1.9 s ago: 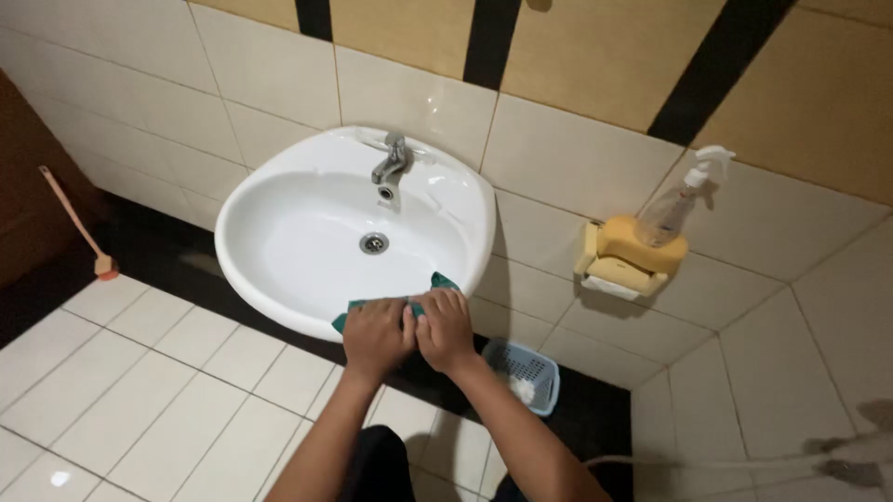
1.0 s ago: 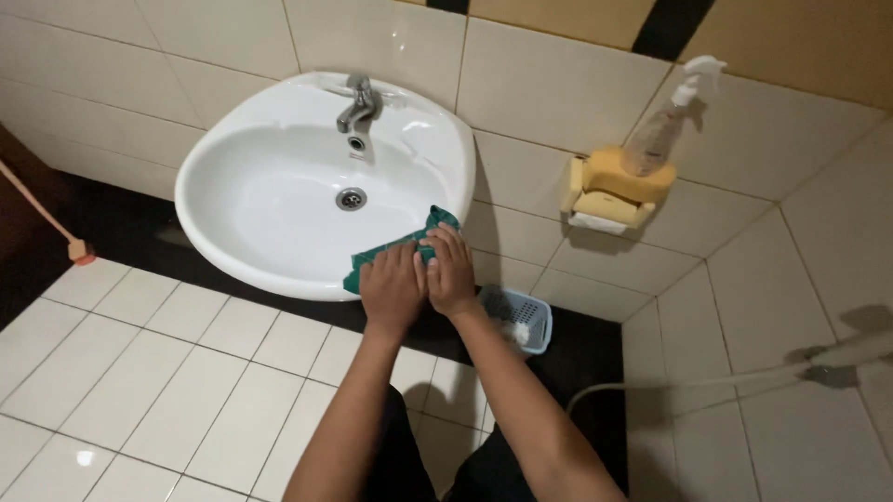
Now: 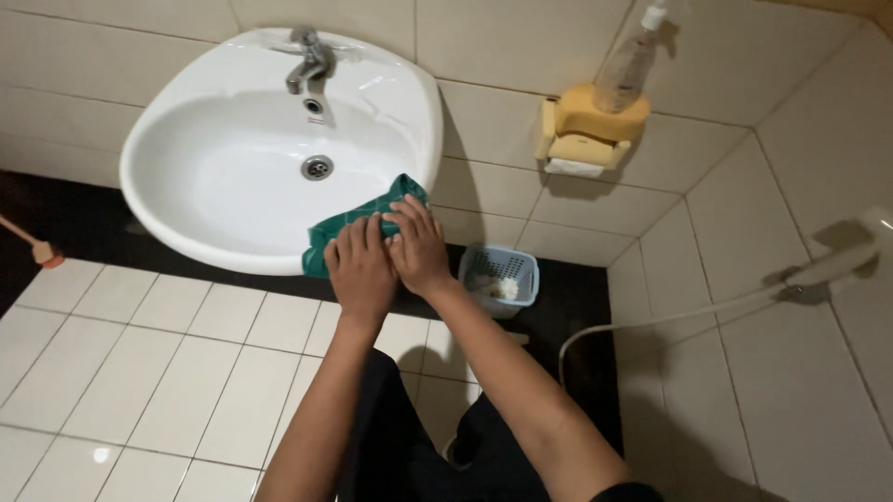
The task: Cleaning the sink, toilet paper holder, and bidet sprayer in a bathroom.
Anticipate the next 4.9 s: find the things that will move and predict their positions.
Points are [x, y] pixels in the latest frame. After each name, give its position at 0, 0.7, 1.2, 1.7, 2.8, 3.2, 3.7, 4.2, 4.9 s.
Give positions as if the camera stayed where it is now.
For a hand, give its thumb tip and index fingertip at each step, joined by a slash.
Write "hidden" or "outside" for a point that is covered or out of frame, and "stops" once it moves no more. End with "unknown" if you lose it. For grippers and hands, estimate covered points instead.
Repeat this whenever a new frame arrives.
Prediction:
green checked cloth: [363, 218] [393, 213] [445, 189] [445, 189] [445, 189] [445, 189] [406, 206] [401, 198] [414, 193]
clear spray bottle: [632, 60] [632, 60] [632, 60] [660, 60] [295, 90] [285, 137] [290, 143] [308, 147] [319, 149]
yellow sponge: [601, 114] [601, 114] [601, 114] [643, 131] [356, 138] [340, 194] [337, 206] stops
left hand: [392, 237]/[378, 214] [408, 223]/[387, 198] [522, 200]/[515, 154] [654, 122]/[620, 60] [348, 136]/[289, 110] [332, 173]/[277, 157] [319, 182]/[274, 159] [332, 186]/[293, 160] [346, 191]/[301, 166]
right hand: [395, 237]/[384, 215] [436, 223]/[437, 181] [525, 192]/[547, 154] [624, 161]/[683, 124] [359, 171]/[350, 148] [344, 202]/[343, 183] [360, 208]/[383, 168] [381, 250]/[377, 210] [377, 223]/[390, 207]

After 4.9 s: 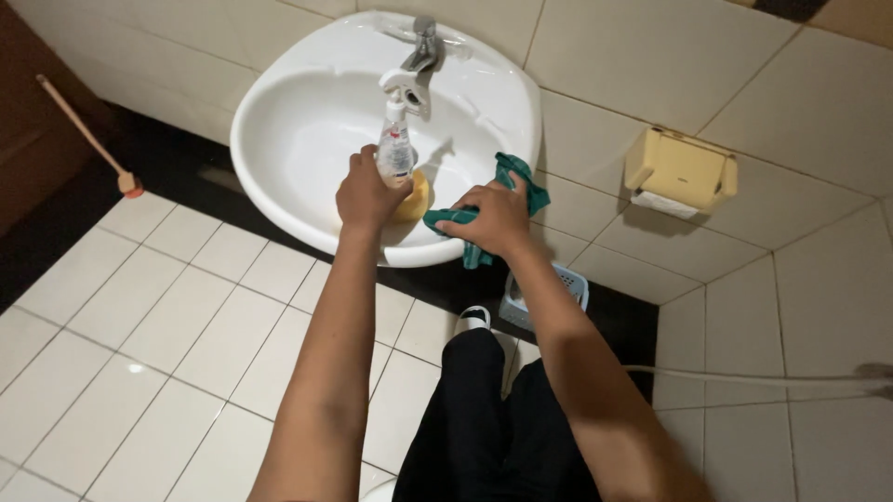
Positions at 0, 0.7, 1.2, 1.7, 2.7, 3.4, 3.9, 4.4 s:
green checked cloth: [488, 209] [493, 216] [499, 231] [765, 239] [748, 209] [773, 208] [752, 216] [747, 199]
clear spray bottle: [396, 139] [390, 144] [392, 140] [406, 165] stops
left hand: [413, 187]/[375, 153] [408, 188]/[371, 157] [442, 186]/[424, 154] [635, 231]/[644, 200] [666, 213]/[654, 211] [671, 216]/[664, 205] [660, 215]/[646, 212] [648, 217]/[624, 221]
right hand: [438, 227]/[453, 213] [438, 232]/[456, 220] [475, 277]/[466, 231] [749, 257]/[783, 228] [704, 233]/[726, 196] [753, 234]/[782, 213] [712, 250]/[701, 202] [688, 227]/[683, 175]

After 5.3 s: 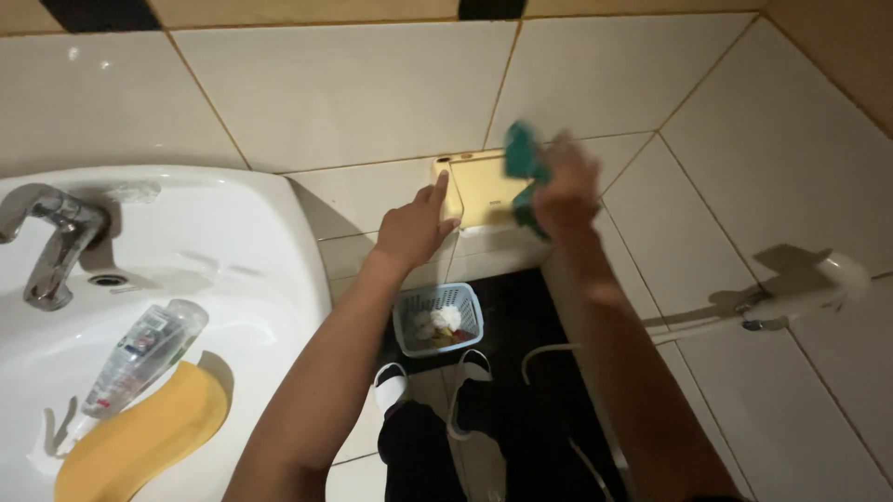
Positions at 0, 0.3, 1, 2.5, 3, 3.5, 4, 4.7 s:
left hand: [456, 221]/[442, 175] [455, 220]/[442, 174] [456, 212]/[441, 167] [451, 205]/[440, 159] [451, 205]/[439, 157] [451, 206]/[440, 160] [452, 209]/[432, 169] [454, 206]/[436, 201]
right hand: [545, 178]/[546, 141] [527, 189]/[535, 147] [502, 173]/[519, 149] [512, 190]/[522, 156] [523, 172]/[546, 135] [511, 181]/[530, 140] [516, 188]/[518, 152] [477, 189]/[468, 158]

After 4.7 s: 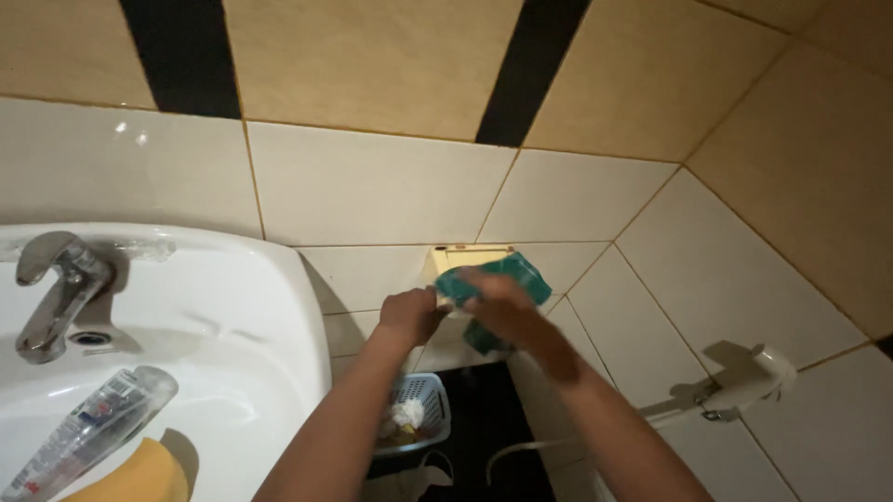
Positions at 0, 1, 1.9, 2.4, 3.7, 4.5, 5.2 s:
green checked cloth: [500, 283] [508, 273] stops
right hand: [466, 295]/[460, 266] [472, 287]/[470, 254] [488, 295]/[494, 263] [488, 278]/[503, 257] [499, 280]/[517, 254] [498, 270]/[522, 253] [505, 270]/[526, 255]

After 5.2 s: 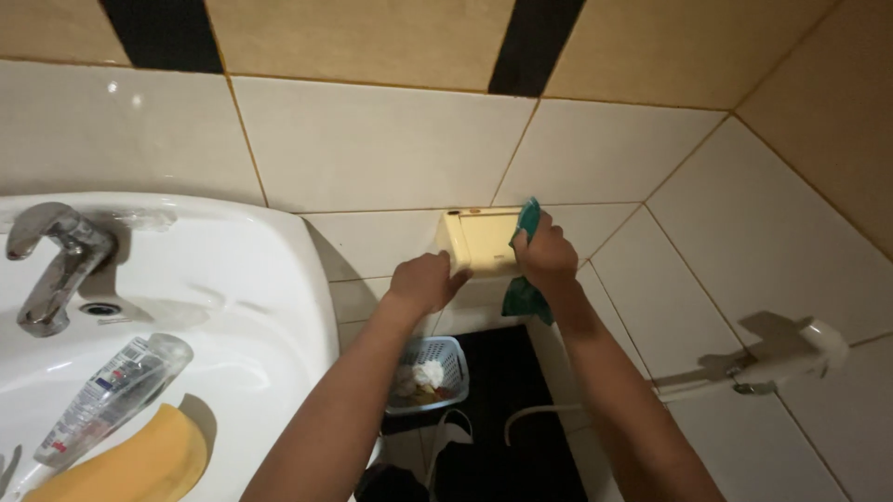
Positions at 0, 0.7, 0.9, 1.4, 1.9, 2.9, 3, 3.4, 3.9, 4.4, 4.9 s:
green checked cloth: [526, 237] [524, 252] [530, 258] [507, 251] [492, 314] [447, 343] [445, 357] [446, 406] [449, 461] stops
left hand: [467, 275]/[439, 269] [466, 273]/[438, 269] [465, 261]/[441, 267] [454, 263]/[441, 270] [444, 269]/[439, 267] [456, 258]/[448, 248] [457, 261]/[446, 242] [464, 302]/[474, 258] [458, 316]/[439, 307] [463, 290]/[462, 289] [457, 297]/[460, 289]
right hand: [522, 234]/[544, 218] [521, 242]/[541, 217] [527, 260]/[549, 229] [505, 266]/[513, 233] [490, 313]/[497, 276] [453, 337]/[458, 300] [442, 350]/[451, 316] [454, 387]/[468, 354] [449, 438]/[465, 405] [446, 442]/[458, 408] [444, 442]/[456, 408]

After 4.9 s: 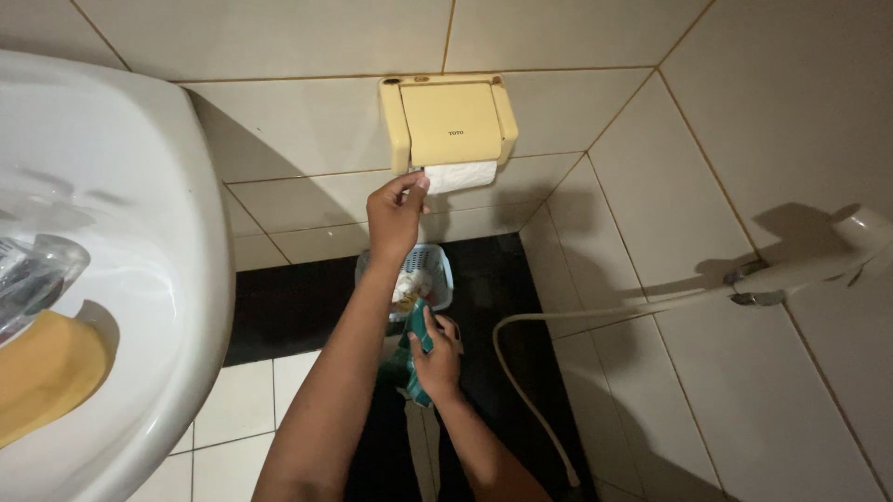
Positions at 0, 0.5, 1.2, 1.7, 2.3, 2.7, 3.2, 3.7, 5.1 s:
left hand: [420, 186]/[424, 176] [431, 178]/[425, 174] [437, 188]/[423, 180] [431, 188]/[425, 179] [432, 195]/[427, 186] [430, 192]/[428, 170] [443, 202]/[430, 181] [436, 183]/[434, 193] [411, 209]/[417, 191]
right hand: [411, 337]/[425, 305] [409, 335]/[426, 306] [406, 337]/[422, 307] [407, 337]/[422, 309] [411, 337]/[428, 307] [407, 339]/[421, 309] [406, 341]/[421, 311] [406, 342]/[422, 313] [427, 329]/[448, 303]

